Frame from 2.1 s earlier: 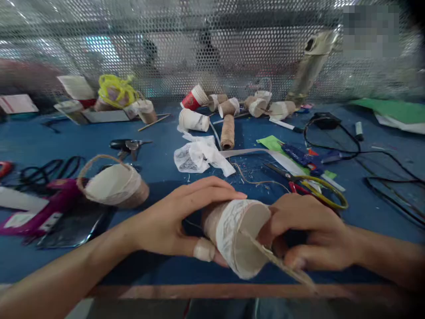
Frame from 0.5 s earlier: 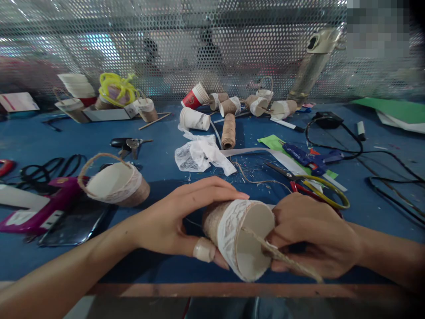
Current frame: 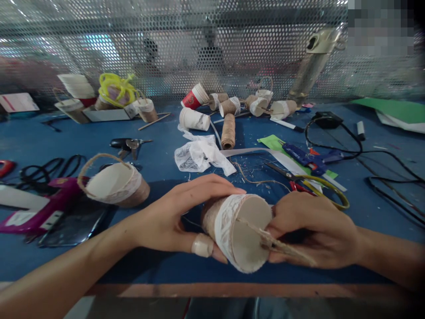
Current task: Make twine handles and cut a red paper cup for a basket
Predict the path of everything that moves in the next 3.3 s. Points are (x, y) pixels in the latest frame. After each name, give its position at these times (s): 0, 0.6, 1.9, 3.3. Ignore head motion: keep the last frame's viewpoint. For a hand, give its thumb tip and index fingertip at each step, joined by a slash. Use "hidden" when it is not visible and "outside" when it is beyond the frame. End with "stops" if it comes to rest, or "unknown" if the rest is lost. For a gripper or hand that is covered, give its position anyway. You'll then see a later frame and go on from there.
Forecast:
right hand: (272, 270)/(268, 247) (273, 267)/(263, 258) (270, 255)/(266, 247) (262, 255)/(259, 247)

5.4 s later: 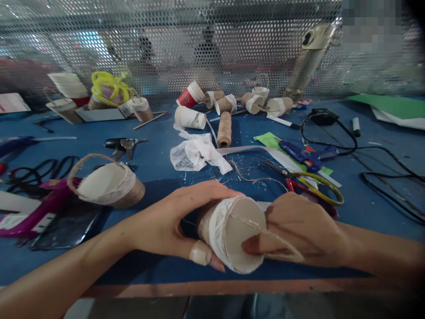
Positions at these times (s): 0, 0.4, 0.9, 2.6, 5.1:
right hand: (249, 252)/(247, 247) (256, 260)/(239, 243) (247, 255)/(250, 250) unknown

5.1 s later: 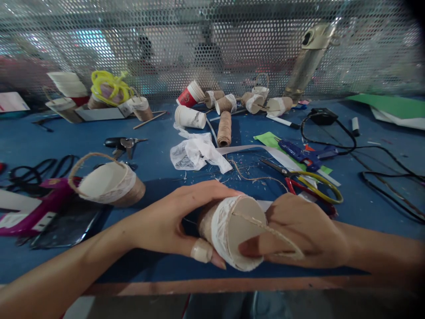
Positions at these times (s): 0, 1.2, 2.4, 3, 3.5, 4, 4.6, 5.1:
twine-wrapped cup basket with lace trim and handle: (234, 231) (232, 240) (235, 238) (234, 238) (234, 240) (235, 245) (232, 233) (222, 206)
left hand: (222, 284)/(250, 203) (209, 290)/(244, 208) (219, 288)/(252, 212) (218, 285)/(254, 210) (219, 281)/(254, 210) (217, 289)/(255, 215) (223, 277)/(253, 203) (218, 253)/(221, 167)
right hand: (253, 255)/(238, 250) (256, 225)/(260, 195) (255, 214)/(262, 218) (251, 214)/(254, 204) (254, 215)/(257, 225) (257, 222)/(261, 230) (250, 227)/(267, 228) (260, 252)/(261, 240)

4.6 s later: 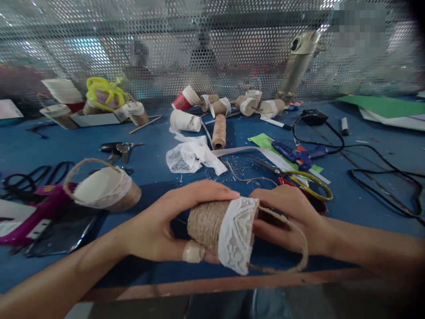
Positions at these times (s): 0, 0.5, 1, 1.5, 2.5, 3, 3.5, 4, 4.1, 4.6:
twine-wrapped cup basket with lace trim and handle: (224, 231) (211, 205) (221, 208) (228, 231) (231, 234) (231, 233) (232, 232) (232, 231) (232, 233) (233, 238)
left hand: (214, 273)/(241, 202) (208, 250)/(209, 169) (219, 250)/(231, 176) (223, 257)/(247, 205) (220, 268)/(242, 202) (220, 267)/(242, 195) (219, 266)/(243, 199) (219, 267)/(240, 199) (218, 270)/(240, 201) (216, 286)/(243, 205)
right hand: (241, 225)/(258, 227) (250, 249)/(251, 237) (245, 205)/(259, 216) (241, 217)/(261, 227) (250, 211)/(268, 226) (248, 210)/(267, 226) (249, 212)/(266, 226) (251, 205)/(269, 224) (250, 204)/(268, 224) (251, 210)/(271, 230)

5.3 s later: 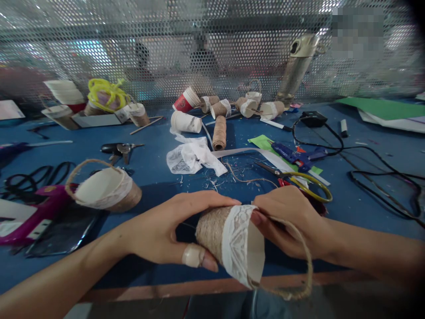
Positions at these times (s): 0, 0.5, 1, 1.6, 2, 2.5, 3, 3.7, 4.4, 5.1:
twine-wrapped cup basket with lace trim and handle: (232, 242) (231, 237) (231, 237) (231, 242) (233, 245) (235, 252) (236, 244) (237, 243) (234, 248) (235, 251)
left hand: (216, 284)/(245, 208) (216, 278)/(244, 207) (217, 280)/(243, 204) (218, 277)/(243, 207) (217, 286)/(245, 210) (215, 289)/(248, 215) (217, 279)/(244, 210) (215, 286)/(242, 208) (210, 291)/(238, 210) (213, 295)/(242, 218)
right hand: (249, 216)/(270, 231) (249, 212)/(265, 227) (254, 211)/(266, 230) (250, 217)/(258, 228) (248, 219)/(258, 232) (258, 227)/(264, 234) (259, 221)/(260, 228) (255, 216)/(264, 230) (260, 222)/(262, 231) (259, 227)/(263, 235)

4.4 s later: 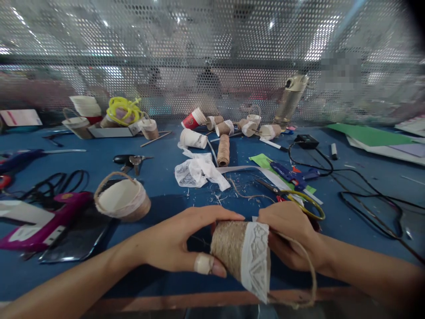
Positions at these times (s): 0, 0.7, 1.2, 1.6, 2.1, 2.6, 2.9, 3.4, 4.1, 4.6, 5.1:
twine-wrapped cup basket with lace trim and handle: (242, 255) (243, 257) (243, 261) (242, 247) (242, 253) (240, 256) (240, 250) (242, 256) (241, 252) (244, 263) (242, 266)
left hand: (221, 292)/(246, 222) (224, 296)/(249, 229) (225, 292)/(248, 228) (225, 278)/(248, 221) (225, 286)/(246, 223) (226, 285)/(247, 225) (229, 280)/(243, 219) (228, 282)/(243, 222) (228, 278)/(243, 222) (228, 291)/(245, 231) (228, 291)/(245, 233)
right hand: (264, 232)/(265, 242) (263, 236)/(265, 246) (269, 252)/(265, 246) (270, 224)/(262, 234) (263, 229)/(258, 237) (265, 238)/(252, 230) (262, 231)/(248, 221) (269, 240)/(248, 227) (263, 237)/(244, 222) (269, 239)/(244, 228) (267, 246)/(243, 232)

